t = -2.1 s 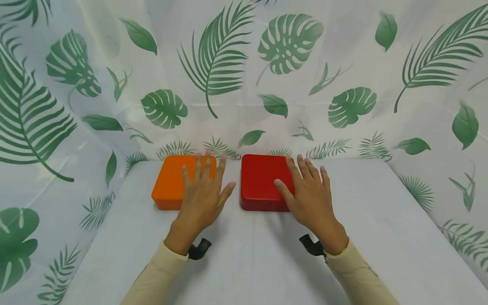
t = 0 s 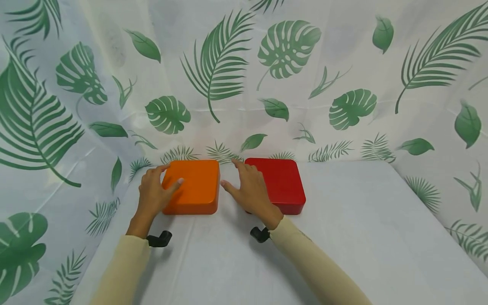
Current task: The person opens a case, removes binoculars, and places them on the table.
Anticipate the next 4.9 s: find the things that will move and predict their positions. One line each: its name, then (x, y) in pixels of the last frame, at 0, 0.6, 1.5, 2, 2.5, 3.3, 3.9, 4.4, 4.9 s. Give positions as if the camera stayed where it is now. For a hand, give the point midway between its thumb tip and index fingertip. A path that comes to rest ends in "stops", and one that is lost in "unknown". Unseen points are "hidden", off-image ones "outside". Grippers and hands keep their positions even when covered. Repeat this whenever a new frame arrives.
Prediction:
left hand: (184, 172) (177, 173) (174, 176) (177, 178) (178, 178) (178, 179) (176, 180) stops
right hand: (235, 172) (225, 172) (220, 174) (221, 176) stops

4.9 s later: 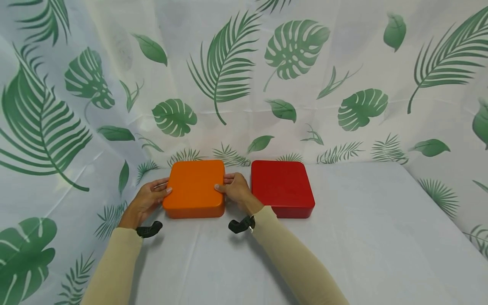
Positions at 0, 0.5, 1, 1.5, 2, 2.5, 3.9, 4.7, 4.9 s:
orange square lid: (195, 185) (195, 185) (191, 188) (189, 200) (185, 219) (184, 239) (179, 264) stops
left hand: (180, 184) (180, 184) (175, 186) (169, 197) (165, 215) (163, 233) (161, 256) (162, 254) (160, 239)
right hand: (228, 182) (229, 183) (227, 184) (227, 195) (226, 213) (225, 232) (218, 258) (220, 254) (224, 243)

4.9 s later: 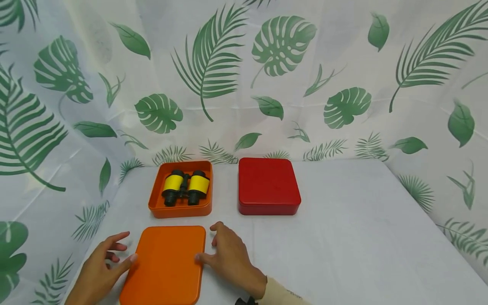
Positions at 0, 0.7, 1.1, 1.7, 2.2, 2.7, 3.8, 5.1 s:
left hand: (144, 240) (158, 204) (164, 195) (170, 185) (177, 185) (180, 184) (184, 183) (179, 182)
right hand: (211, 241) (212, 204) (211, 194) (205, 185) (204, 182) (203, 182) stops

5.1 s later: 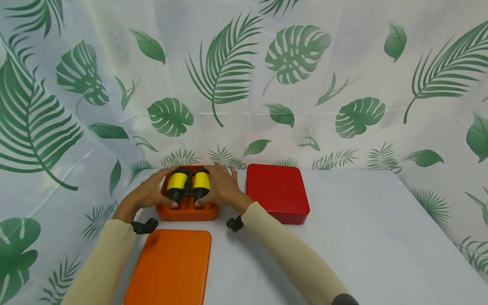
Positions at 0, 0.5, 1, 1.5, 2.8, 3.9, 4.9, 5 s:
yellow and black binoculars: (189, 186) (189, 189) (193, 199) (206, 217) (241, 259) (246, 263) stops
left hand: (187, 185) (186, 188) (190, 199) (203, 215) (238, 256) (243, 263) (238, 225) (239, 221)
right hand: (208, 184) (209, 187) (214, 199) (228, 216) (262, 259) (267, 263) (281, 233) (283, 230)

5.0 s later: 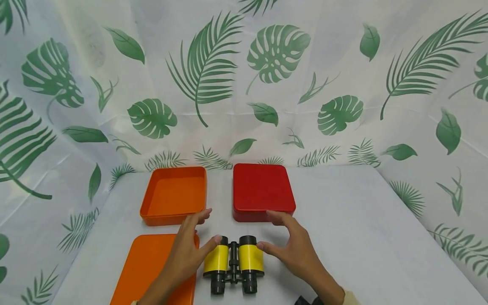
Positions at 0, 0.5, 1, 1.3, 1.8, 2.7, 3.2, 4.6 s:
left hand: (225, 222) (232, 205) (237, 190) (241, 186) stops
right hand: (270, 228) (281, 206) (286, 191) (290, 187) (292, 181) (293, 186) (294, 185) (297, 182)

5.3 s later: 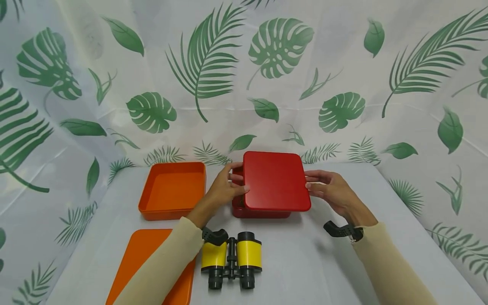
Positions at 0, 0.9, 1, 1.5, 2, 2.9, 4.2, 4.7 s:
red square lid: (276, 180) (303, 179) (306, 179) (320, 181) (330, 183) (347, 184) (340, 191) (339, 193)
left hand: (254, 175) (280, 172) (283, 172) (296, 173) (307, 176) (325, 177) (322, 185) (320, 187)
right hand: (312, 178) (341, 175) (343, 175) (355, 177) (367, 178) (383, 180) (377, 189) (375, 191)

